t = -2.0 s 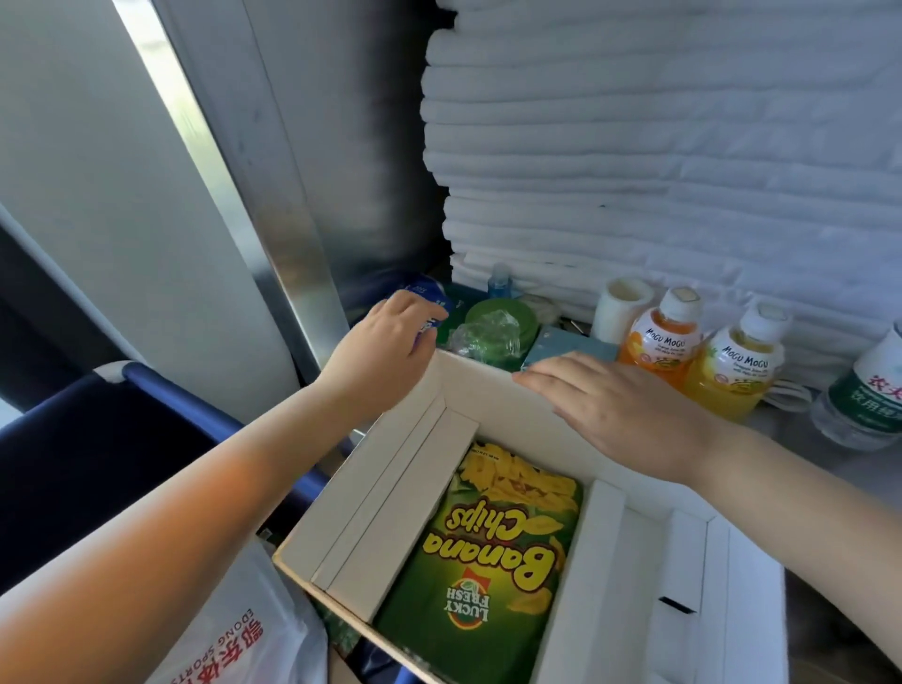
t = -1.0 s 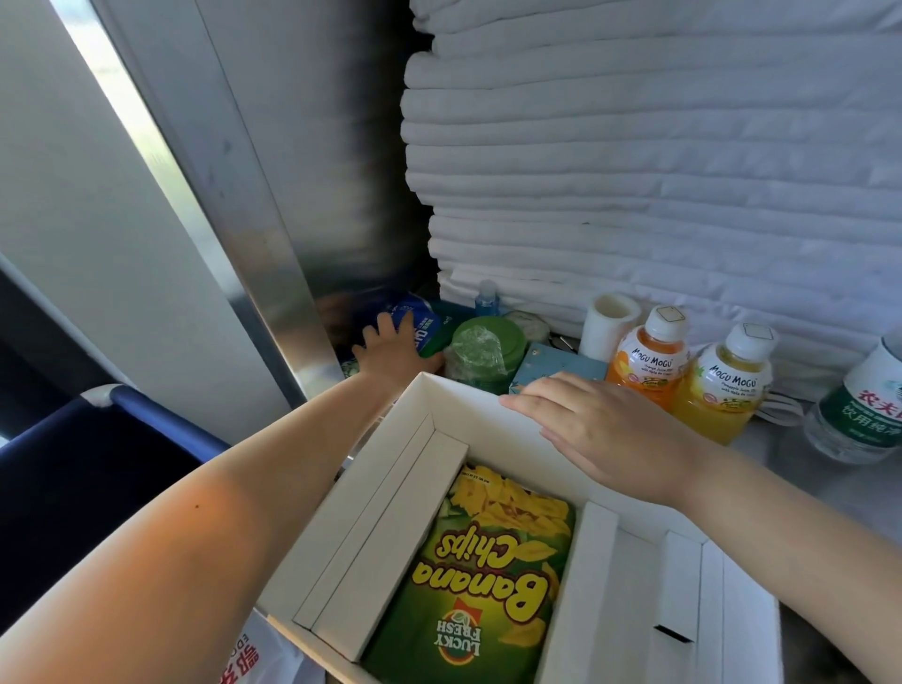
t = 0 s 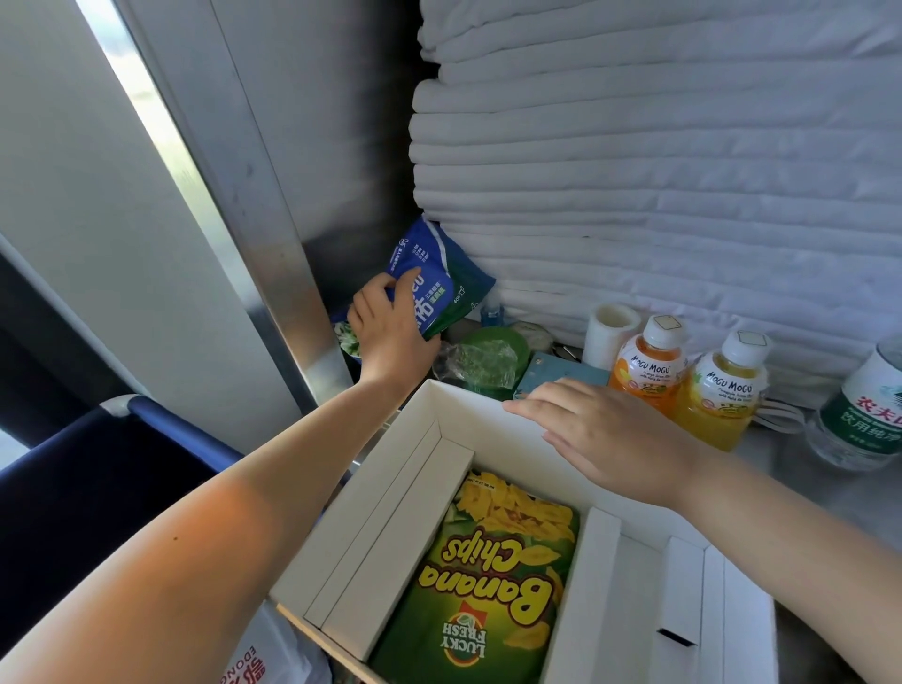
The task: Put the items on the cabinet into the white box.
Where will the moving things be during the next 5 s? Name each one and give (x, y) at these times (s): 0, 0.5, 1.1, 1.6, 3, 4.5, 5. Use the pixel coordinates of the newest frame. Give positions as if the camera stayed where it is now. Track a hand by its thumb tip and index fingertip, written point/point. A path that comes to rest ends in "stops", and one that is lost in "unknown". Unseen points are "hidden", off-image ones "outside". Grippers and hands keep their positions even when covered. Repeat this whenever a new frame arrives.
blue and green Deeyeo wipes pack: (427, 286) (434, 239) (498, 235) (508, 466) (483, 589) (477, 610) (479, 603)
white cardboard box: (543, 564) (542, 563) (539, 607) stops
left hand: (438, 331)/(407, 273) (455, 282)/(398, 223) (512, 306)/(458, 217) (559, 504)/(512, 395) outside/(561, 617) unknown
right hand: (546, 433)/(503, 399) (543, 434)/(502, 399) (594, 335)/(587, 276) (593, 420)/(545, 381) (571, 527)/(493, 516) (541, 552)/(487, 510) (545, 553)/(496, 521)

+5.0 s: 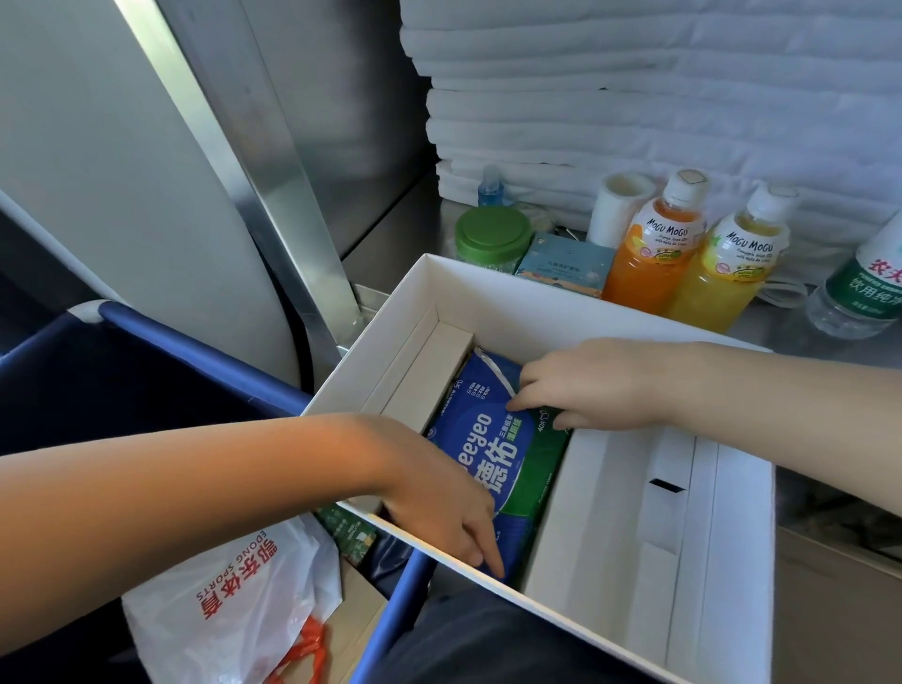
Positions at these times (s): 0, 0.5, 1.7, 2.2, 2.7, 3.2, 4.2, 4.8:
blue and green Deeyeo wipes pack: (489, 454) (488, 475) (510, 429) stops
small blue bottle: (490, 188) (490, 188) (490, 188) (498, 187) (507, 186) (541, 106) (641, 457) (646, 512)
white cardboard box: (552, 463) (552, 463) (537, 424) (546, 399) (549, 395) (546, 407) (543, 451) (543, 451)
right hand: (546, 421)/(497, 396) (556, 405)/(515, 385) (637, 295)/(612, 276) (630, 304)/(615, 279) (625, 307)/(615, 282) (628, 306)/(617, 284) (628, 410)/(605, 384) (617, 462)/(601, 443)

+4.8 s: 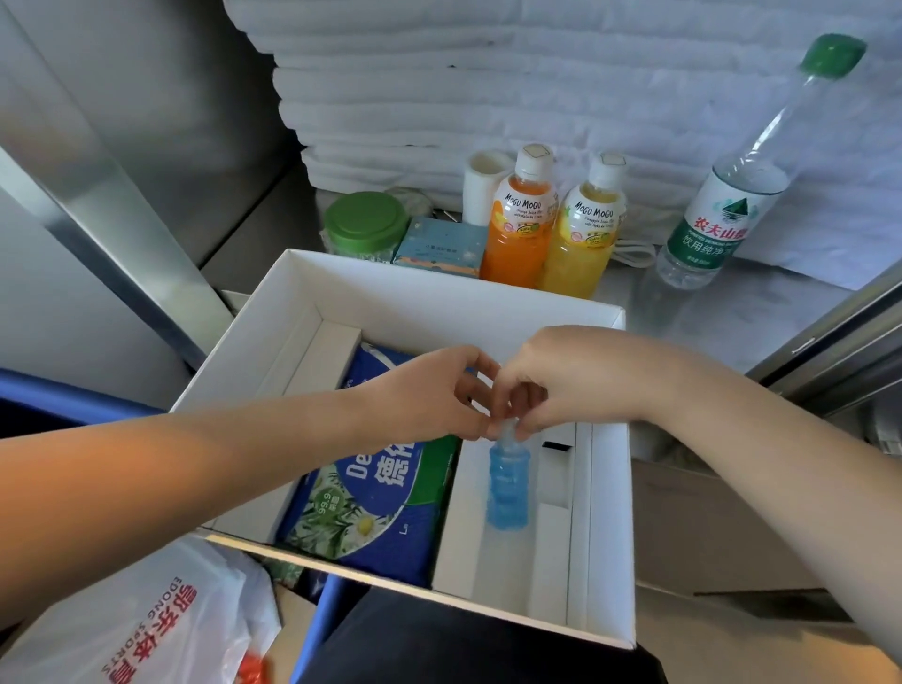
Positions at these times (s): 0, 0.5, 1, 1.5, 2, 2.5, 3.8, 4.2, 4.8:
small blue bottle: (509, 479) (504, 554) (512, 524) stops
pale green round case with carabiner: (409, 202) (409, 202) (409, 202) (409, 202) (409, 202) (409, 202) (423, 198) (419, 170) (423, 140)
white cardboard box: (427, 437) (427, 437) (427, 437) (422, 438) (417, 405) (429, 385) (442, 348) (440, 351) (417, 423)
left hand: (504, 430)/(508, 383) (438, 475)/(490, 439) (422, 478)/(478, 438) (394, 334)/(416, 252) (405, 278)/(428, 238) (422, 184)/(416, 188) (418, 186)/(408, 185) (425, 176)/(414, 152) (435, 182)/(416, 101)
right hand: (503, 433)/(488, 418) (517, 486)/(484, 477) (509, 452)/(473, 443) (491, 321)/(445, 279) (478, 330)/(438, 254) (475, 325)/(442, 242) (469, 332)/(442, 241) (471, 333)/(440, 245) (488, 269)/(483, 184)

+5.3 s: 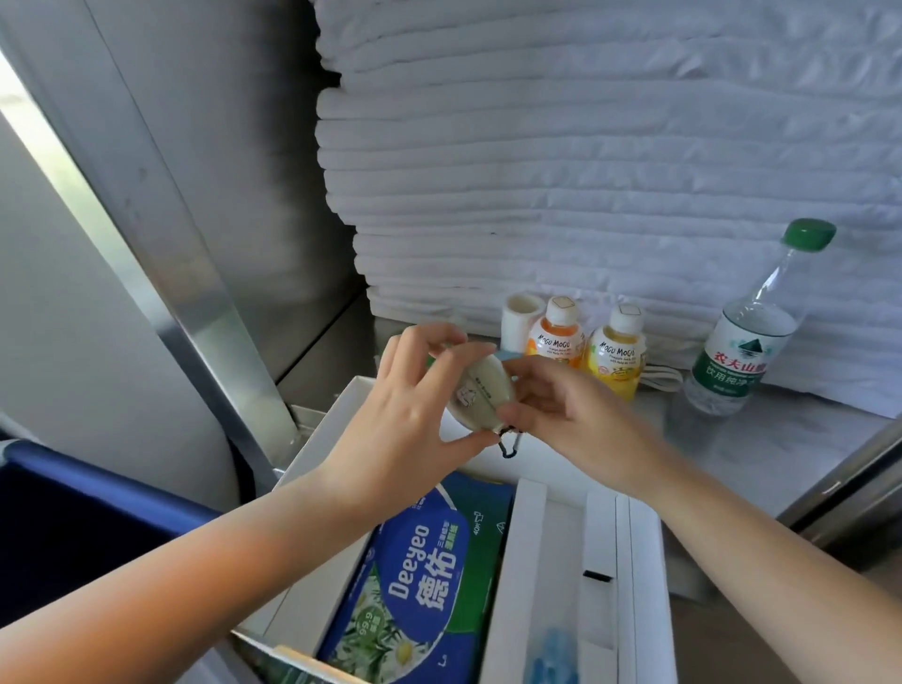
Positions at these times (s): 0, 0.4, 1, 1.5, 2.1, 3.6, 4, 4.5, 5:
pale green round case with carabiner: (481, 394) (493, 461) (506, 499) (543, 558) (559, 573) (555, 573) (642, 604) stops
white cardboard box: (465, 550) (465, 550) (465, 550) (465, 550) (465, 550) (465, 556) (469, 551) (467, 556) (545, 577)
left hand: (492, 429)/(481, 348) (503, 457)/(504, 410) (517, 504)/(489, 470) (559, 582)/(524, 513) (535, 606)/(559, 556) (546, 600)/(574, 518) (521, 545)/(546, 476) (422, 439)/(431, 363) (494, 469)/(495, 374)
right hand: (496, 409)/(485, 376) (514, 466)/(489, 433) (542, 486)/(536, 489) (560, 483)/(560, 491) (574, 490)/(579, 492) (540, 456)/(508, 387) (535, 459)/(507, 390) (554, 424)/(508, 394) (632, 438)/(583, 413)

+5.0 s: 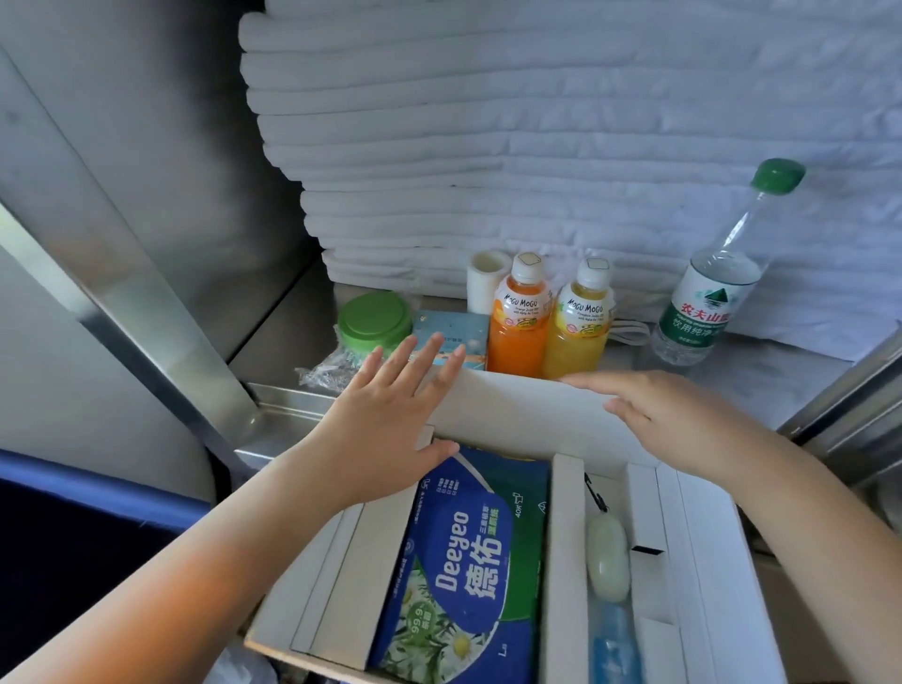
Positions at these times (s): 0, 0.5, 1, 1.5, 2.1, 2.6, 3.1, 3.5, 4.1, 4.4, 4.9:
water bottle with green cap: (715, 285) (715, 285) (722, 257) (723, 261) (629, 227) (589, 362) (538, 424) (542, 439) (525, 456) (533, 458) (536, 457)
white cardboard box: (514, 550) (530, 530) (528, 523) (528, 525) (528, 527) (523, 551) (523, 548) (525, 550) (528, 546) stops
left hand: (463, 438)/(459, 341) (471, 434)/(462, 343) (469, 431)/(457, 341) (470, 431)/(458, 342) (467, 433)/(460, 344) (460, 421)/(462, 358) (449, 427)/(458, 341) (444, 437)/(453, 340) (441, 438)/(446, 397) (435, 443)/(443, 404) (452, 314)/(461, 282)
right hand: (600, 397)/(552, 375) (639, 272)/(688, 192) (683, 251)/(753, 173) (705, 267)/(773, 160) (636, 247)/(629, 107) (592, 401)/(425, 322) (558, 469)/(454, 382) (521, 479)/(490, 377) (538, 499)/(502, 420) (566, 494)/(560, 440) (570, 489)/(561, 434)

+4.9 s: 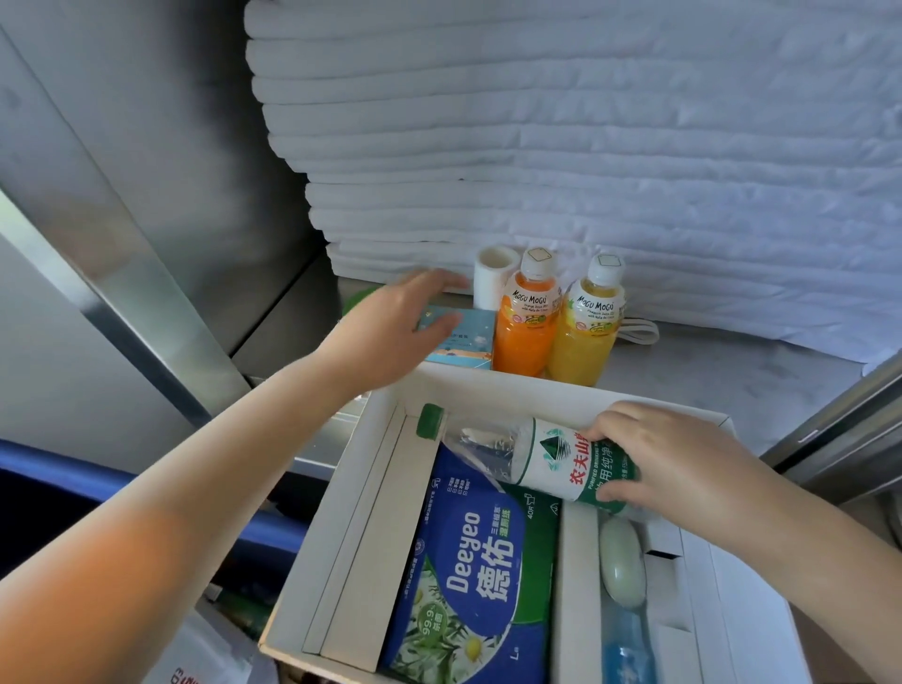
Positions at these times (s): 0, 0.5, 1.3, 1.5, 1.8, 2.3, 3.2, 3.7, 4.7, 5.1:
water bottle with green cap: (543, 456) (539, 456) (538, 457) (539, 456) (542, 457) (544, 458) (539, 465) (546, 455) (581, 475) (581, 503)
white paper roll: (493, 278) (495, 275) (429, 264) (413, 317) (402, 408) (410, 421) (411, 435) (405, 433) (510, 477) (570, 462)
left hand: (460, 310)/(469, 277) (499, 281)/(511, 239) (428, 294)/(411, 232) (410, 356)/(387, 285) (398, 451)/(395, 387) (376, 488)/(408, 433) (350, 501)/(408, 469) (347, 515)/(396, 475) (457, 506)/(473, 469) (511, 491)/(518, 408)
right hand: (578, 489)/(569, 433) (576, 487)/(564, 427) (576, 489)/(567, 433) (577, 489)/(567, 434) (580, 486)/(562, 430) (581, 485)/(561, 428) (575, 482)/(559, 433) (584, 477)/(575, 433) (587, 491)/(563, 401) (591, 497)/(551, 421)

